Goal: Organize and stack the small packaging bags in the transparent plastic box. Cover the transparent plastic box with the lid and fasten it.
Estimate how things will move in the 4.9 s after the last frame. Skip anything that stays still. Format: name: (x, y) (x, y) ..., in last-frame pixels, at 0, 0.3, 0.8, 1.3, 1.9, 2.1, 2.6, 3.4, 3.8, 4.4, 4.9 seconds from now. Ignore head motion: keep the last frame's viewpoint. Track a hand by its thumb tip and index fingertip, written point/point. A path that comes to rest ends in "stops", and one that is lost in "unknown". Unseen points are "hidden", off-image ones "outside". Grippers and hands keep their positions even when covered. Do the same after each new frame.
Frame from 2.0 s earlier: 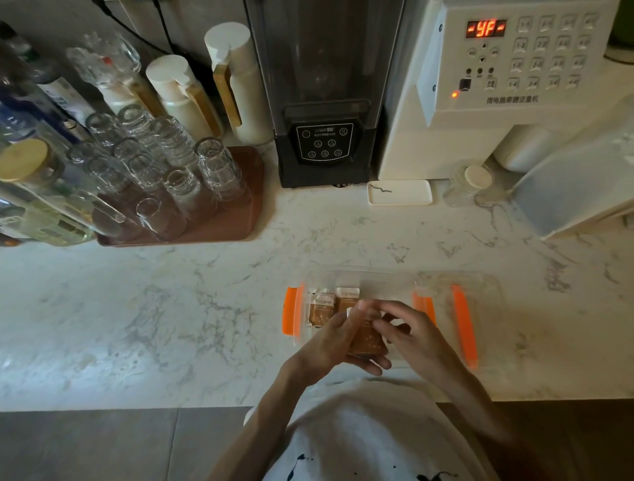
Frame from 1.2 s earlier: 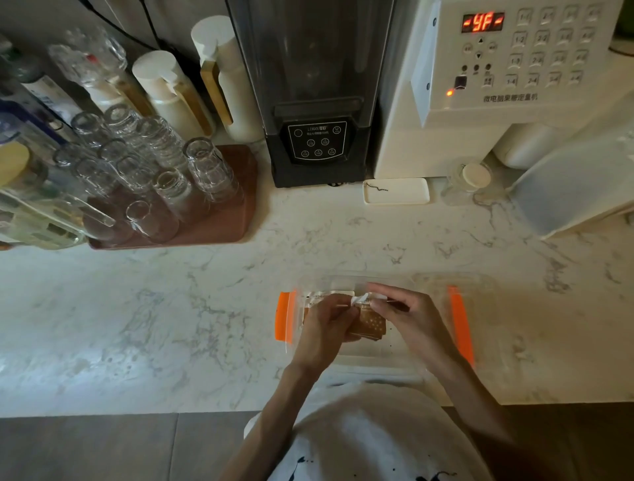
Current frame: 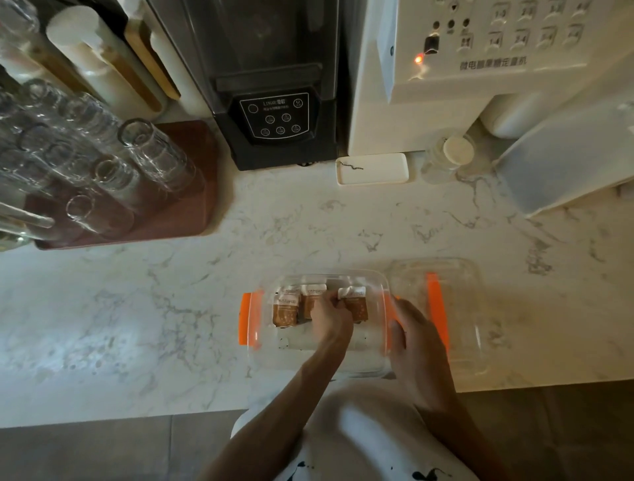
small brown snack packets with white sealed edge: (353, 304) (355, 306) (356, 307) (350, 306) (340, 304) (340, 303) (338, 304) (335, 316) (335, 316) hidden hidden
left hand: (336, 304)/(343, 295) (348, 310)/(351, 300) (336, 315)/(352, 287) (322, 317)/(342, 287) (309, 317)/(331, 298) (309, 316)/(328, 298) (290, 314)/(306, 285) (259, 329)/(250, 298) (257, 330)/(247, 302) (407, 246)/(413, 235) (427, 267)/(432, 254)
right hand: (394, 318)/(386, 289) (394, 320)/(386, 288) (391, 319)/(384, 289) (393, 323)/(389, 290) (341, 320)/(330, 296) (346, 326)/(329, 294) (346, 321)/(330, 294) (381, 317)/(388, 288) (377, 309)/(380, 278) (483, 351)/(480, 346) (483, 391)/(485, 383)

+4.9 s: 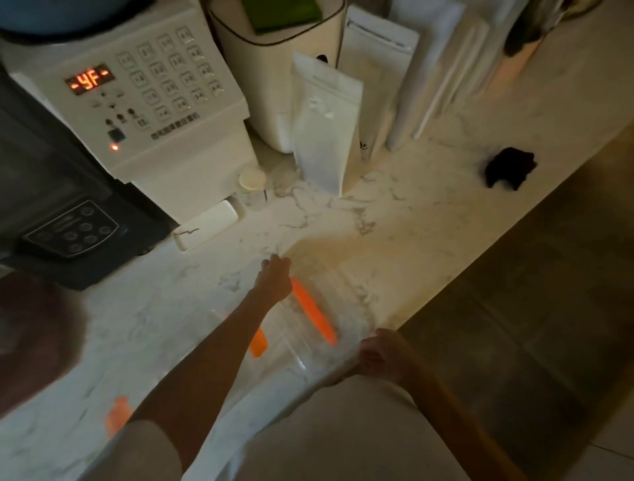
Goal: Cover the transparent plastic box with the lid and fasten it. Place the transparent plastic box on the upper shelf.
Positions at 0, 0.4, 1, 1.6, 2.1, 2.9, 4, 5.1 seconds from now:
transparent lid with orange handle: (314, 310) (303, 261) (141, 377) (166, 382) (171, 380) (175, 383) (173, 384) (157, 377)
left hand: (283, 277)/(285, 264) (255, 235)/(252, 222) (83, 431)/(71, 430) (112, 425)/(104, 422) (117, 424)/(105, 421) (123, 422)/(112, 425) (126, 423)/(107, 428) (103, 414)/(90, 399)
right hand: (365, 349)/(364, 341) (355, 281)/(365, 253) (199, 323)/(191, 294) (220, 334)/(217, 307) (222, 336)/(219, 307) (227, 340)/(220, 311) (225, 341)/(231, 338) (209, 339)/(220, 302)

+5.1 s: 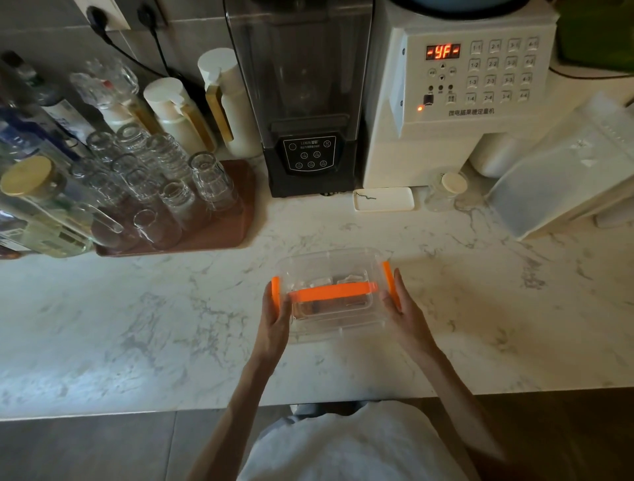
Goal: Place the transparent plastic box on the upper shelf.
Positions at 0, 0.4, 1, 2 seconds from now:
transparent plastic box with orange latches: (335, 300) (325, 276) hidden outside
transparent lid with orange handle: (333, 292) (322, 261) hidden outside
left hand: (289, 293)/(273, 276) (270, 284)/(265, 254) unknown
right hand: (381, 289)/(395, 266) (390, 276)/(391, 243) unknown

